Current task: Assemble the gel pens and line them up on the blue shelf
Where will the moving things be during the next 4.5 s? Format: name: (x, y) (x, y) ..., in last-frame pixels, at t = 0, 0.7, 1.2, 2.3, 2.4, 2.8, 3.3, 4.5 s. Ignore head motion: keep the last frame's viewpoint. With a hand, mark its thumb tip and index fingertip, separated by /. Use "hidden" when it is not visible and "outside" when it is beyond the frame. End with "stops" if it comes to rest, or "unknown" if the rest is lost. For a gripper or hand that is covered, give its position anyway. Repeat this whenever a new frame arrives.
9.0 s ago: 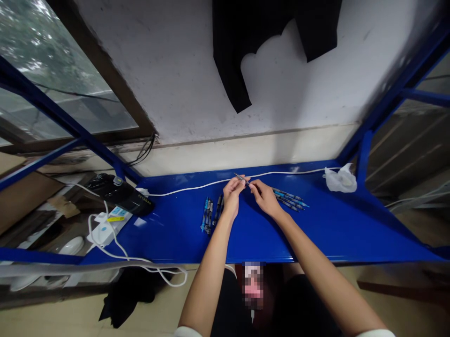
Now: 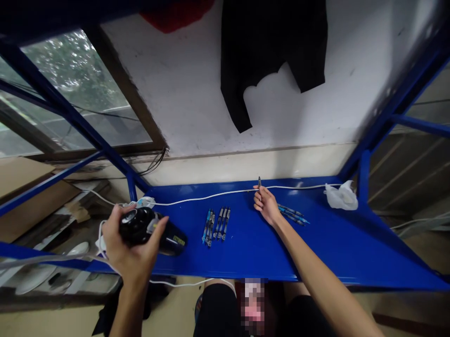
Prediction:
black gel pen: (260, 188) (256, 187) (256, 186) (245, 194) (245, 193) (241, 194) stops
black water bottle: (153, 231) (142, 203) stops
left hand: (165, 219)/(115, 205) (151, 190)/(137, 182) (169, 203)/(151, 195) (242, 191)/(244, 188) (243, 192)/(243, 189) (242, 192)/(241, 195) (230, 186)/(230, 188) (241, 192)/(237, 186)
right hand: (258, 188)/(256, 189) (256, 187)/(254, 189) (257, 186)/(254, 190) (247, 194)/(245, 202) (247, 195)/(246, 202) (244, 198)/(244, 202) (245, 199)/(243, 199) (245, 200)/(249, 199)

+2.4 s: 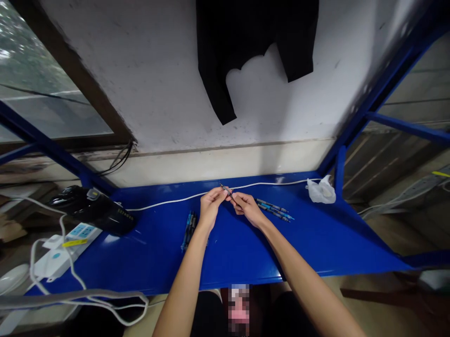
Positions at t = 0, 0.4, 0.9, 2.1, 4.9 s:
left hand: (228, 192)/(227, 188) (227, 192)/(226, 195) (213, 186)/(214, 188) (225, 192)/(221, 185) (231, 190)/(235, 191)

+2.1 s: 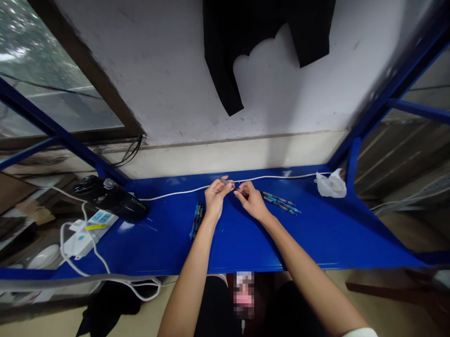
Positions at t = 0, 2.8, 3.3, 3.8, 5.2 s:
left hand: (231, 184)/(227, 177) (237, 183)/(241, 184) (236, 183)/(237, 184) (235, 182)/(238, 183) (228, 179)/(231, 178)

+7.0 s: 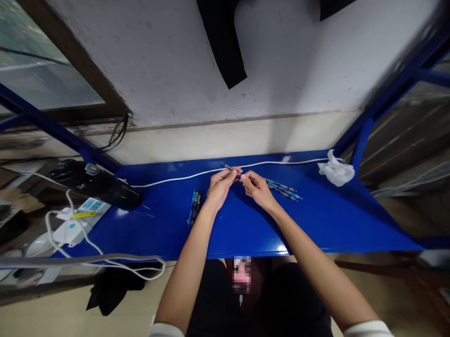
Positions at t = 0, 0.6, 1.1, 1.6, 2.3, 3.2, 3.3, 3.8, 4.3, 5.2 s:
black gel pen: (234, 171) (235, 171) (237, 174) (237, 173) (241, 173) (270, 183) (270, 183) (271, 183) (270, 183) (247, 170)
left hand: (237, 172)/(239, 169) (237, 171)/(239, 170) (238, 172)/(242, 172) (239, 172)/(244, 171) (235, 170)/(235, 167) (196, 163)/(211, 162) (195, 164)/(210, 163) (196, 163)/(212, 163) (209, 163)/(220, 165) (238, 172)/(234, 168)
right hand: (243, 175)/(243, 183) (241, 177)/(242, 184) (243, 175)/(242, 185) (244, 174)/(243, 184) (246, 173)/(247, 179) (284, 166)/(283, 180) (284, 167)/(283, 180) (284, 164)/(284, 179) (284, 163)/(284, 179) (265, 164)/(259, 171)

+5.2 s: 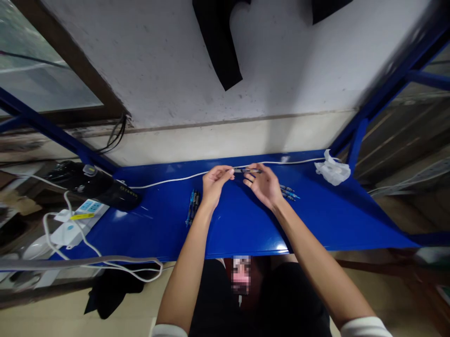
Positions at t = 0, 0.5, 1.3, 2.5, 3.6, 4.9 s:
black gel pen: (245, 170) (228, 187) hidden hidden hidden hidden
blue and black gel pen: hidden (277, 191) (277, 191) (278, 189) (242, 187) (241, 181)
left hand: (235, 172)/(232, 169) (215, 202)/(212, 189) (205, 205)/(210, 191) (206, 211)/(210, 201) (241, 177)/(239, 174) (241, 179)/(237, 179)
right hand: (262, 164)/(256, 171) (228, 195)/(224, 190) (205, 218)/(205, 205) (282, 194)/(278, 193) (243, 187)/(244, 192) (247, 186)/(244, 189)

